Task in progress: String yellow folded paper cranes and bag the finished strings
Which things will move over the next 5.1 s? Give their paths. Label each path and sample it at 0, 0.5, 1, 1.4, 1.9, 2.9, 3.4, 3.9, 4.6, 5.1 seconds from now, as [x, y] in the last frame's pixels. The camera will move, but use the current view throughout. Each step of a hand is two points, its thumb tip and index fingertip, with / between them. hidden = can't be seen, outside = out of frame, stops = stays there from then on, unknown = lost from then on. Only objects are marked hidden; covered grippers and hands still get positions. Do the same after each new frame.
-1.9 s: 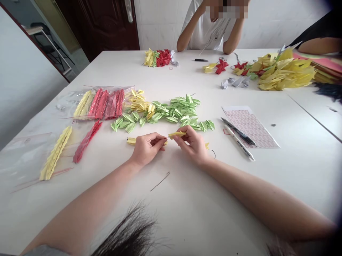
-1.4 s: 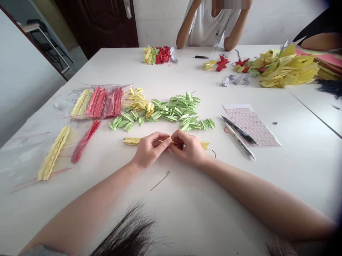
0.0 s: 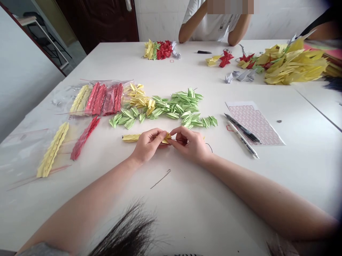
long metal needle: [161, 179] [161, 179] [161, 179] [161, 179] [161, 179] [161, 179] [154, 186] hidden hidden [175, 135]
left hand: [169, 131]/[169, 138] [172, 133]/[169, 136] [173, 139]/[168, 138] [172, 142]/[167, 128] [171, 140]/[166, 124] [174, 141]/[165, 137] [170, 143]/[170, 138] [173, 145]/[172, 137] [171, 146]/[171, 142] [173, 143]/[173, 138]
right hand: [170, 140]/[171, 137] [172, 139]/[169, 137] [171, 138]/[173, 139] [171, 137]/[168, 136] [172, 138]/[166, 136] [173, 135]/[173, 137] [162, 184]/[167, 188] [176, 175]/[175, 183] [178, 138]/[167, 134] [182, 123]/[176, 120]

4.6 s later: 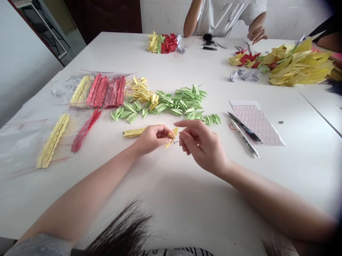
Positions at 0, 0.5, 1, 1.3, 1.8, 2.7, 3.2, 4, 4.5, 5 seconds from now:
right hand: [184, 133]/[172, 129] [187, 118]/[181, 116] [184, 119]/[182, 119] [182, 122]/[179, 123] [180, 124]/[179, 125] [180, 127]/[177, 126] [178, 129]/[175, 129] [179, 127]/[177, 127] [181, 125]/[179, 125] [182, 126]/[179, 126]

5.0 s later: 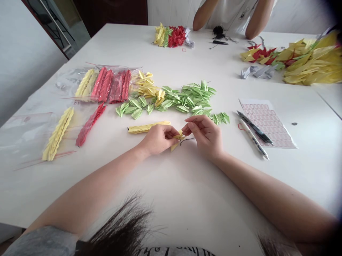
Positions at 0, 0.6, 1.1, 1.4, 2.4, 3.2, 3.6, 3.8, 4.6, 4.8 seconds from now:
yellow paper crane: [178, 139] [178, 138] [177, 137] [177, 136] [178, 136] [180, 133] [178, 131] [176, 126] [169, 122] [170, 123]
left hand: [179, 140]/[179, 138] [181, 140]/[179, 138] [181, 139]/[178, 136] [180, 139]/[179, 137] [182, 133]/[179, 135] [178, 136]/[179, 135] [177, 134]/[177, 134] [171, 128]/[178, 127] [163, 121]/[174, 119] [164, 122]/[175, 121]
right hand: [189, 123]/[186, 123] [188, 125]/[184, 125] [188, 121]/[187, 122] [188, 120]/[186, 122] [195, 115]/[193, 117] [194, 135]/[188, 134] [196, 135]/[190, 134] [194, 128]/[191, 127] [182, 134]/[173, 131] [181, 135]/[173, 132]

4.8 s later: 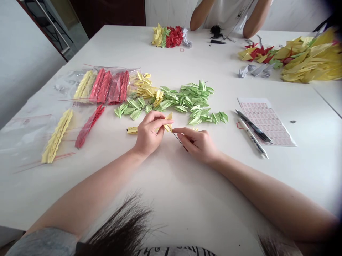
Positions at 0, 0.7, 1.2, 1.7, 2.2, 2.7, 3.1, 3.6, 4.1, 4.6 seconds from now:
long metal needle: hidden hidden hidden hidden hidden hidden hidden [176, 130] [184, 119] [178, 126]
left hand: [162, 122]/[174, 121] [166, 122]/[175, 121] [166, 122]/[173, 120] [163, 123]/[168, 123] [163, 124]/[167, 124] [163, 124]/[168, 124] [162, 125]/[168, 125] [163, 125]/[169, 125] [172, 125]/[170, 126] [172, 122]/[169, 125]
right hand: [180, 135]/[172, 133] [180, 134]/[173, 133] [180, 134]/[174, 133] [181, 135]/[174, 134] [180, 135]/[174, 134] [181, 132]/[174, 132] [182, 131]/[174, 131] [185, 131]/[178, 132] [191, 120]/[186, 122] [185, 126]/[181, 127]

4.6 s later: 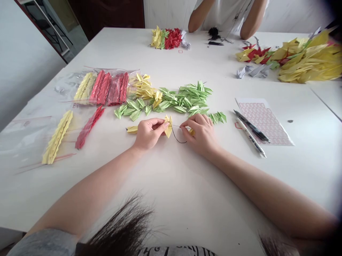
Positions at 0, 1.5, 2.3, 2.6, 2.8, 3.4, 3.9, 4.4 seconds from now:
yellow paper crane: [168, 127] [175, 139] [179, 127] [178, 126] [178, 127] [180, 127] [181, 127] [186, 123]
string of stacked yellow cranes: [133, 129] [133, 129] [133, 129] [133, 129] [133, 129] [142, 128] [156, 128] [155, 130]
long metal needle: [177, 127] hidden hidden hidden hidden hidden hidden [178, 134]
left hand: [171, 122]/[169, 125] [177, 133]/[175, 138] [179, 129]/[175, 131] [177, 126]/[175, 131] [177, 126]/[174, 131] [178, 129]/[174, 133] [176, 134]/[174, 126] [167, 128]/[168, 129]
right hand: [184, 127]/[180, 127] [178, 130]/[181, 135] [185, 124]/[183, 128] [178, 132]/[180, 114] [180, 130]/[179, 116] [180, 127]/[181, 125] [186, 126]/[187, 129] [191, 123]/[190, 124]

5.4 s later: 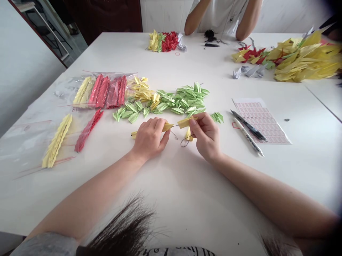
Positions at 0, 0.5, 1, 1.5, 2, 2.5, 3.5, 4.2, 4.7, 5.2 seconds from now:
string of stacked yellow cranes: [152, 131] [156, 130] [156, 131] [155, 132] [154, 132] [154, 127] [156, 127] [162, 127] stops
left hand: [170, 130]/[167, 127] [170, 131]/[169, 127] [168, 133]/[169, 130] [162, 135]/[169, 132] [164, 135]/[169, 132] [163, 129]/[175, 124] [165, 127]/[174, 126] [170, 129]/[169, 123] [172, 129]/[169, 126] [173, 131]/[169, 127]
right hand: [191, 119]/[191, 123] [190, 120]/[191, 126] [190, 120]/[192, 126] [187, 120]/[190, 126] [182, 123]/[185, 128] [180, 128]/[182, 127] [181, 129]/[185, 131] [181, 125]/[187, 130] [185, 118]/[192, 129] [186, 117]/[190, 127]

